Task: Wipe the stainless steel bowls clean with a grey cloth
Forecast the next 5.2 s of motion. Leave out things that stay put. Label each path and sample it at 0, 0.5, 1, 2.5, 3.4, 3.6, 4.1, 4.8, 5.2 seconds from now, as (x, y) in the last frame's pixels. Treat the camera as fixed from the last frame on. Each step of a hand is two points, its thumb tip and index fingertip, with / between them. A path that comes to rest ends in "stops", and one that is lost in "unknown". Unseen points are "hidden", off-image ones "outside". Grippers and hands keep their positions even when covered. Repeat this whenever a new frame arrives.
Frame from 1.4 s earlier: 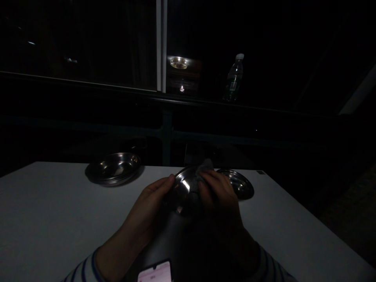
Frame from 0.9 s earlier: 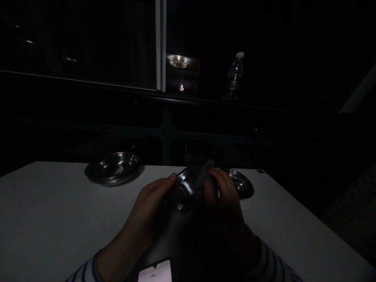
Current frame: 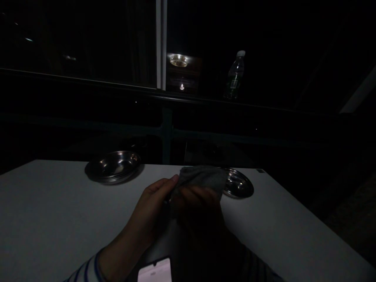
stainless steel bowl: (184, 193) (187, 192) (186, 191) (187, 194) (190, 192) (192, 192) (189, 193) (188, 192) (187, 190)
grey cloth: (201, 180) (203, 174) (204, 172) (203, 171) (207, 177) (207, 175) (200, 175) stops
left hand: (181, 179)/(181, 189) (182, 179)/(182, 189) (179, 177)/(179, 187) (181, 181)/(184, 189) (184, 180)/(192, 184) (186, 185)/(193, 184) (184, 182)/(191, 182) (180, 179)/(186, 183) (180, 178)/(184, 183)
right hand: (189, 203)/(183, 190) (198, 192)/(193, 183) (200, 191)/(195, 181) (189, 198)/(184, 187) (209, 174)/(206, 168) (210, 175)/(206, 167) (192, 194)/(190, 181) (194, 191)/(191, 181) (194, 192)/(189, 185)

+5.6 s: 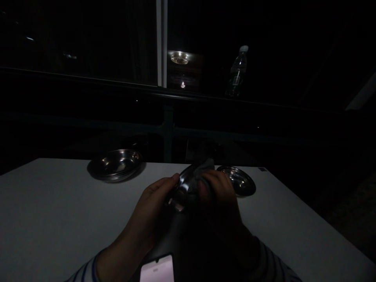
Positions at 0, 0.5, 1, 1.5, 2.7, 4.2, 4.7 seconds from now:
grey cloth: (201, 173) (200, 174) (197, 186) (199, 176) (202, 173) (208, 171) (212, 173)
right hand: (196, 191)/(192, 184) (190, 198)/(186, 189) (184, 206)/(179, 197) (192, 197)/(189, 189) (189, 196)/(185, 188) (209, 175)/(204, 169) (217, 169)/(212, 162)

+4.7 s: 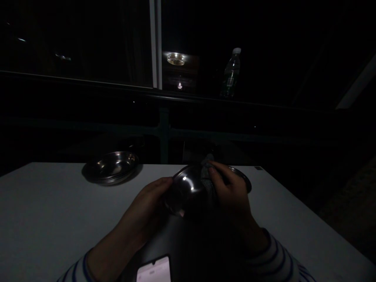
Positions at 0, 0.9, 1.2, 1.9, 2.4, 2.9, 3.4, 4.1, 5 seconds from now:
stainless steel bowl: (188, 191) (182, 194) (182, 194) (182, 197) (183, 200) (183, 201) (184, 196) (183, 188) (180, 192)
grey cloth: (207, 174) (199, 178) (194, 181) (201, 170) (199, 177) (203, 169) (200, 172) (196, 169) (191, 182)
left hand: (177, 180)/(183, 182) (174, 177)/(178, 185) (174, 178)/(183, 184) (177, 180)/(182, 192) (177, 179)/(180, 196) (174, 177)/(183, 195) (175, 178)/(184, 193) (176, 179)/(183, 184) (169, 175)/(178, 184)
right hand: (212, 170)/(207, 163) (187, 201)/(182, 192) (183, 204)/(178, 195) (189, 198)/(185, 189) (184, 203)/(181, 194) (191, 193)/(187, 187) (192, 193)/(187, 187) (189, 193)/(185, 180) (179, 211)/(172, 201)

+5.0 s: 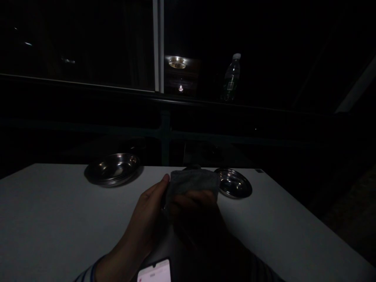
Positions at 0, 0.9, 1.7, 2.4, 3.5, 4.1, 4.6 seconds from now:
stainless steel bowl: (182, 193) (183, 202) (182, 200) (184, 196) (183, 192) (184, 194) (185, 199)
grey cloth: (192, 184) (203, 175) (199, 177) (196, 182) (200, 172) (203, 175) (199, 181)
left hand: (171, 177)/(179, 186) (177, 180)/(180, 199) (176, 179)/(179, 197) (178, 181)/(179, 195) (172, 178)/(181, 185) (175, 179)/(180, 191) (175, 182)/(179, 195)
right hand: (180, 213)/(174, 202) (189, 200)/(185, 191) (187, 200)/(182, 191) (183, 207)/(179, 198) (196, 191)/(192, 185) (198, 191)/(194, 186) (184, 203)/(180, 197)

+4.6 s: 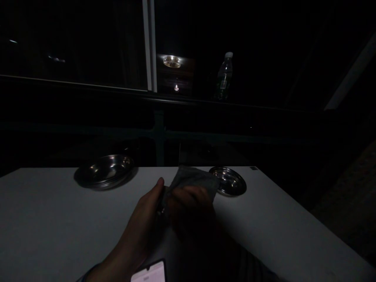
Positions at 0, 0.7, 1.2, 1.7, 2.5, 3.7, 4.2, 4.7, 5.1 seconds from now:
stainless steel bowl: (177, 200) (182, 198) (179, 197) (183, 194) (186, 193) (178, 193) (179, 192) (177, 198) (177, 199)
grey cloth: (191, 181) (200, 173) (196, 174) (205, 179) (196, 167) (197, 176) (195, 174) (195, 178) (192, 180)
left hand: (166, 183)/(171, 196) (167, 181)/(173, 198) (165, 182)/(176, 191) (172, 184)/(177, 190) (174, 184)/(181, 185) (165, 181)/(173, 184) (166, 181)/(174, 188) (171, 184)/(179, 195) (168, 182)/(176, 200)
right hand: (176, 204)/(172, 198) (191, 187)/(185, 182) (188, 190)/(184, 182) (207, 170)/(205, 165) (190, 190)/(183, 181) (194, 186)/(189, 176) (182, 199)/(177, 186) (176, 202)/(172, 189) (171, 210)/(166, 195)

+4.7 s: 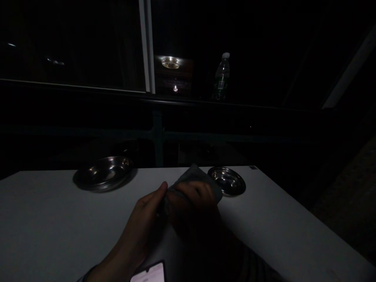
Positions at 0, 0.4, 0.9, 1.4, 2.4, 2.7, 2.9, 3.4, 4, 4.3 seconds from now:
stainless steel bowl: (176, 199) (176, 200) (189, 194) (182, 194) (176, 202) (172, 195) (168, 185) (174, 198) (170, 206) (172, 208)
grey cloth: (193, 179) (191, 181) (209, 175) (203, 177) (189, 177) (195, 174) (196, 177) (196, 167) (182, 179) (178, 188)
left hand: (170, 185)/(178, 196) (167, 183)/(175, 201) (177, 189)/(184, 192) (167, 181)/(178, 187) (161, 181)/(168, 199) (158, 180)/(164, 184) (147, 174)/(152, 173) (162, 181)/(173, 189) (161, 186)/(167, 194) (165, 187)/(173, 196)
right hand: (175, 203)/(171, 190) (170, 211)/(165, 197) (205, 174)/(201, 168) (199, 179)/(193, 173) (166, 215)/(162, 197) (195, 181)/(188, 170) (200, 177)/(193, 170) (192, 186)/(184, 172) (163, 216)/(159, 196) (167, 213)/(169, 190)

